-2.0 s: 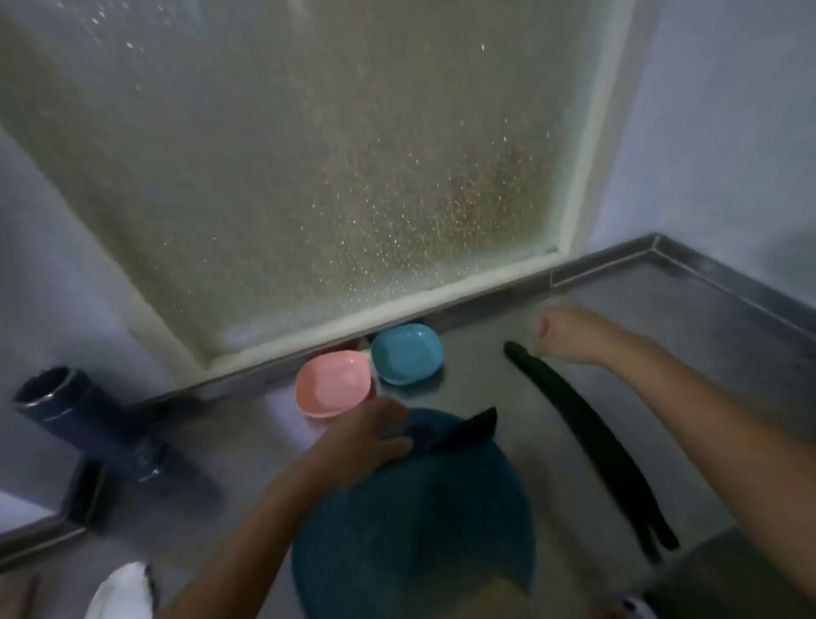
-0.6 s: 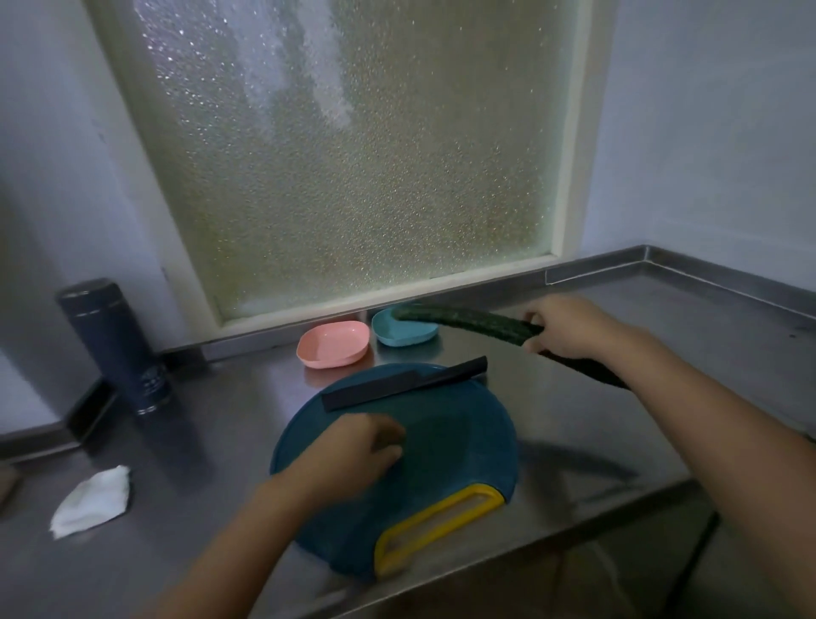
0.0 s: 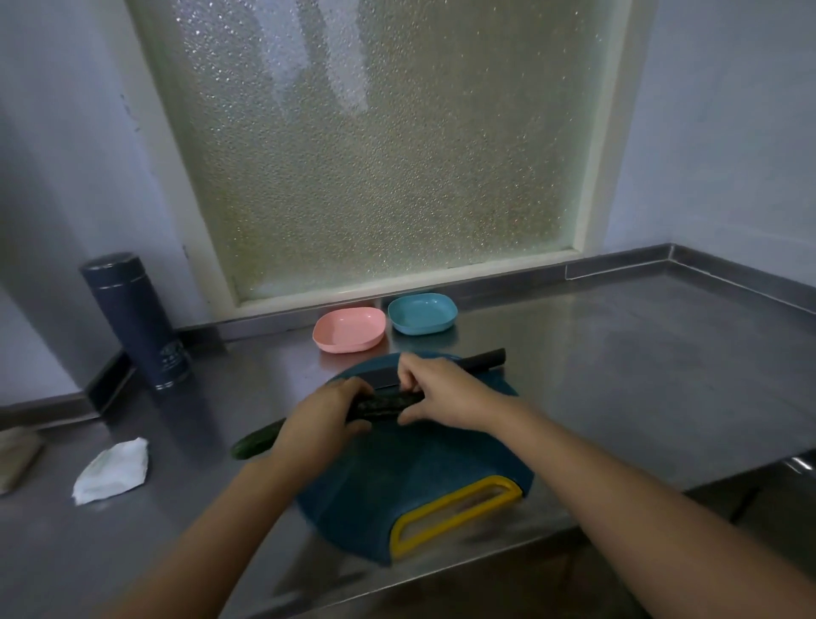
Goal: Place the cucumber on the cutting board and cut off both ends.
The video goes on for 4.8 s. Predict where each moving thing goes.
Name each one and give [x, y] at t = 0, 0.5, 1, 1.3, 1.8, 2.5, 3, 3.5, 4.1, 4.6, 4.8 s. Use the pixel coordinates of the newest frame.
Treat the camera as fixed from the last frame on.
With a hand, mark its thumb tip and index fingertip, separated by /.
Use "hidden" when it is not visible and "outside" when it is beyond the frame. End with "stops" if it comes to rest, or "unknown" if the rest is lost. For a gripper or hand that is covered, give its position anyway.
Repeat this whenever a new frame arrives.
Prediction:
long green cucumber: [372, 406] [396, 406] [381, 410] [374, 411] [368, 434] [363, 438] [369, 431] [413, 390] [419, 398] stops
black kitchen knife: [427, 369] [419, 369] [454, 348] [507, 331] [520, 385] [512, 402] [548, 401] [601, 399] [585, 384] [544, 429] [537, 431]
short cucumber end piece: hidden hidden hidden hidden hidden hidden [550, 384] [588, 381] stops
left hand: [376, 422]/[379, 387] [410, 419]/[409, 389] [471, 401]/[484, 372] [469, 388]/[474, 362] [476, 388]/[477, 362] [477, 394]/[481, 369] [477, 393]/[480, 368] [496, 420]/[515, 398] [492, 410]/[452, 382] [486, 418]/[410, 360] [484, 420]/[417, 370]
right hand: [396, 422]/[407, 392] [460, 375]/[442, 356] [459, 355]/[466, 354] [502, 326]/[509, 343] [514, 385]/[530, 410] [511, 406]/[519, 425] [550, 416]/[556, 430] [604, 400]/[616, 421] [578, 377]/[594, 395] [539, 424]/[568, 448] [537, 428]/[564, 442]

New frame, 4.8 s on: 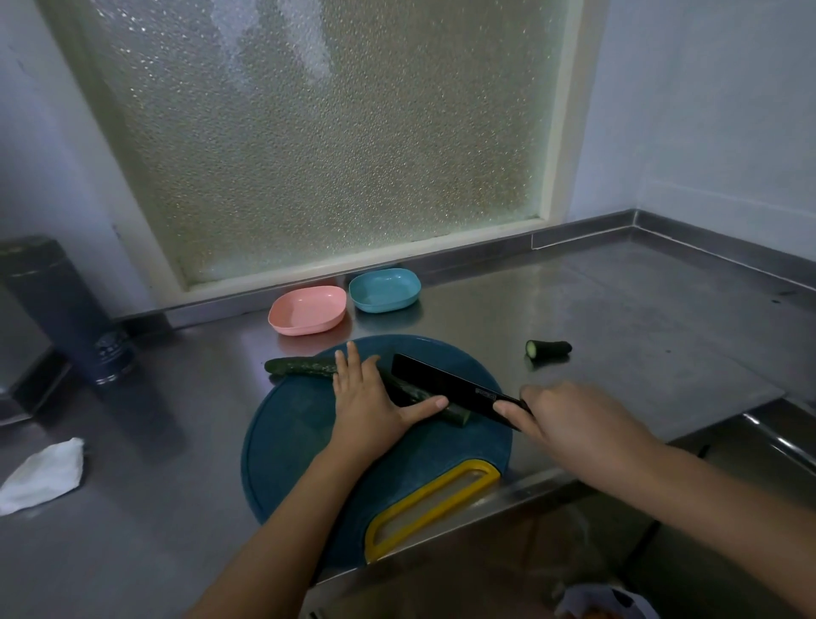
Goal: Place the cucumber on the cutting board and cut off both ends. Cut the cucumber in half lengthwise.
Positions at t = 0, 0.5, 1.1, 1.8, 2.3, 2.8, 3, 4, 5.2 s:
long green cucumber: [372, 382] [373, 381] [371, 381] [371, 378] [370, 378] [370, 377] [376, 377] [424, 400] [420, 403]
black kitchen knife: [492, 405] [493, 406] [473, 407] [471, 406] [465, 400] [521, 434] [547, 444] [479, 400] [449, 388]
left hand: [442, 397]/[375, 348] [442, 397]/[381, 355] [442, 401]/[377, 354] [395, 393]/[385, 359] [396, 390]/[386, 359] [386, 400]/[384, 355] [313, 382]/[321, 352] [347, 386]/[343, 375] [344, 389]/[353, 374]
right hand: [491, 401]/[521, 414] [491, 406]/[515, 416] [470, 407]/[489, 413] [469, 411]/[488, 414] [460, 403]/[498, 423] [523, 435]/[545, 460] [551, 450]/[567, 457] [480, 400]/[509, 416] [445, 392]/[476, 396]

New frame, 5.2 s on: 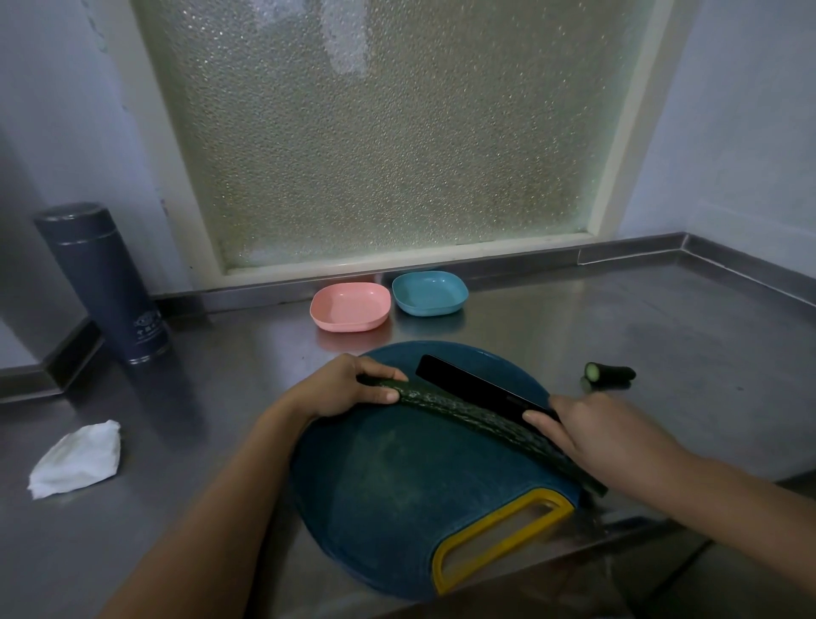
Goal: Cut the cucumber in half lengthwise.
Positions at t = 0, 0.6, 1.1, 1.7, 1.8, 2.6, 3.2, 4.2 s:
long green cucumber: [478, 419] [479, 419] [478, 419] [485, 420] [484, 421] [494, 441] [487, 435] [482, 433]
black kitchen knife: [519, 408] [521, 410] [517, 415] [520, 402] [520, 404] [580, 458] [662, 524] [572, 451]
left hand: [397, 396]/[407, 381] [397, 392]/[411, 380] [404, 396]/[414, 380] [409, 384]/[420, 381] [414, 384]/[419, 382] [422, 399]/[430, 389] [419, 402]/[428, 387] [387, 399]/[393, 376]
right hand: [519, 413]/[544, 419] [521, 410]/[553, 425] [515, 413]/[557, 429] [516, 394]/[565, 420] [518, 402]/[571, 422] [621, 451]/[563, 426] [676, 537]/[705, 538] [582, 450]/[642, 480]

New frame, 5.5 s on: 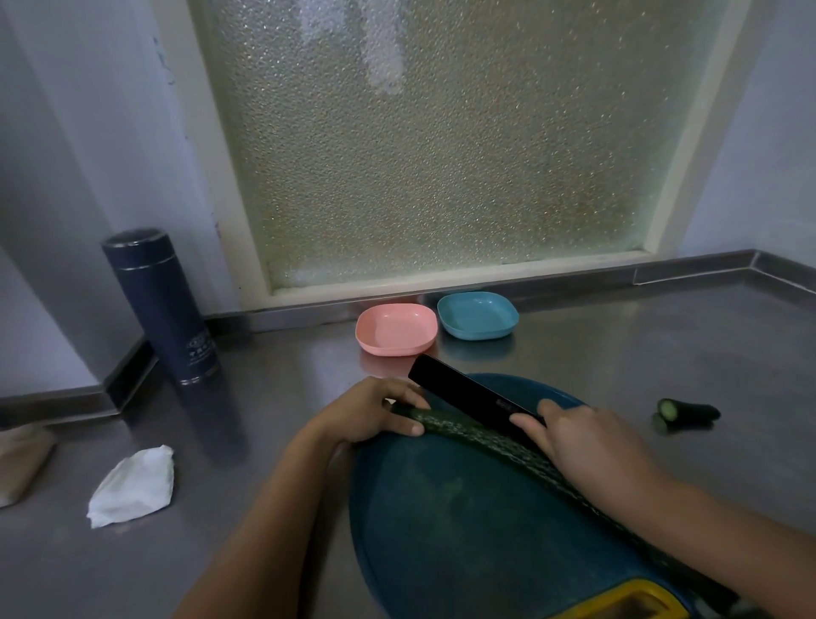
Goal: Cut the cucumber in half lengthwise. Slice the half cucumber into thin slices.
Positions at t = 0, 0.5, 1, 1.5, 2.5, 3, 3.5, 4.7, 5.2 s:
long green cucumber: [541, 471] [538, 471] [543, 474] [548, 474] [564, 487] [567, 499] [570, 515] [536, 514] [539, 514]
black kitchen knife: [510, 417] [496, 421] [496, 420] [495, 420] [489, 420] [517, 436] [469, 421] [634, 391] [661, 379]
left hand: [423, 430]/[429, 412] [421, 431]/[427, 407] [420, 432]/[418, 413] [418, 435]/[425, 404] [480, 441]/[479, 401] [483, 471]/[480, 428] [475, 474]/[476, 458] [531, 490]/[517, 497] [565, 459]/[557, 436]
right hand: [517, 429]/[544, 424] [493, 422]/[528, 423] [493, 420]/[526, 429] [490, 420]/[530, 436] [480, 415]/[523, 437] [512, 435]/[547, 448] [461, 407]/[488, 424] [616, 392]/[647, 411] [642, 382]/[673, 408]

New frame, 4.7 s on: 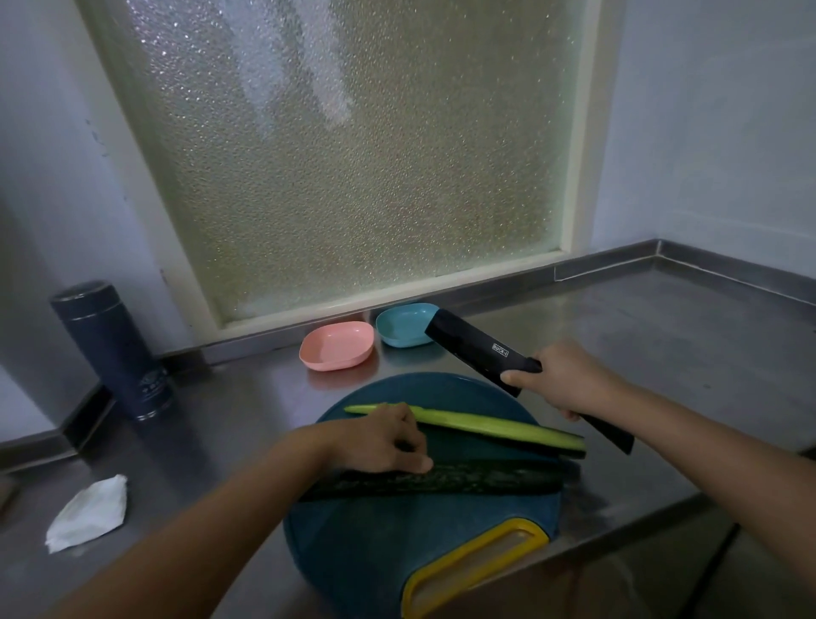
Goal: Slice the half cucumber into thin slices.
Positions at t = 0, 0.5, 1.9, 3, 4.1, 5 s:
black kitchen knife: [516, 370] [537, 357] [519, 386] [516, 369] [494, 391] [492, 393]
lengthwise cucumber half: [472, 424] [481, 424] [436, 430] [392, 412] [453, 396] [453, 397]
left hand: [431, 464]/[421, 471] [468, 436]/[465, 418] [508, 489]/[500, 419] [462, 387]/[463, 377] [466, 400]/[467, 378] [466, 401]/[466, 383]
right hand: [502, 373]/[528, 386] [523, 362]/[550, 381] [508, 404]/[521, 406] [502, 379]/[508, 385] [485, 384]/[511, 410] [487, 390]/[507, 412]

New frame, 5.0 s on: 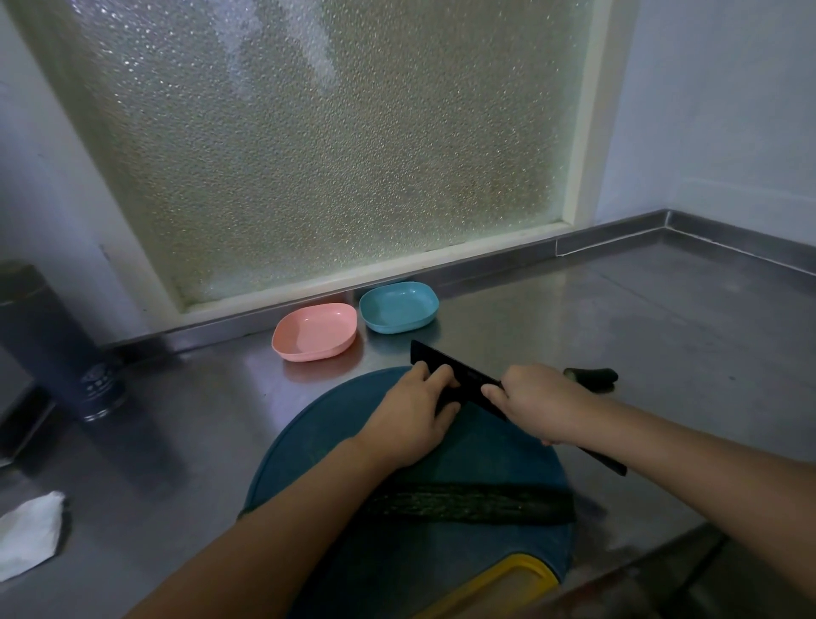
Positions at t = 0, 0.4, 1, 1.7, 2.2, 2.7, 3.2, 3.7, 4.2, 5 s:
black kitchen knife: [492, 391] [505, 397] [506, 388] [510, 398] [509, 389] [502, 402] [516, 391] [502, 398] [517, 403] [497, 404]
right hand: [487, 387]/[509, 412] [494, 383]/[526, 416] [493, 374]/[529, 408] [498, 382]/[535, 420] [495, 377]/[528, 409] [491, 390]/[521, 424] [504, 377]/[539, 411] [489, 387]/[518, 418] [508, 390]/[537, 429] [485, 393]/[513, 428]

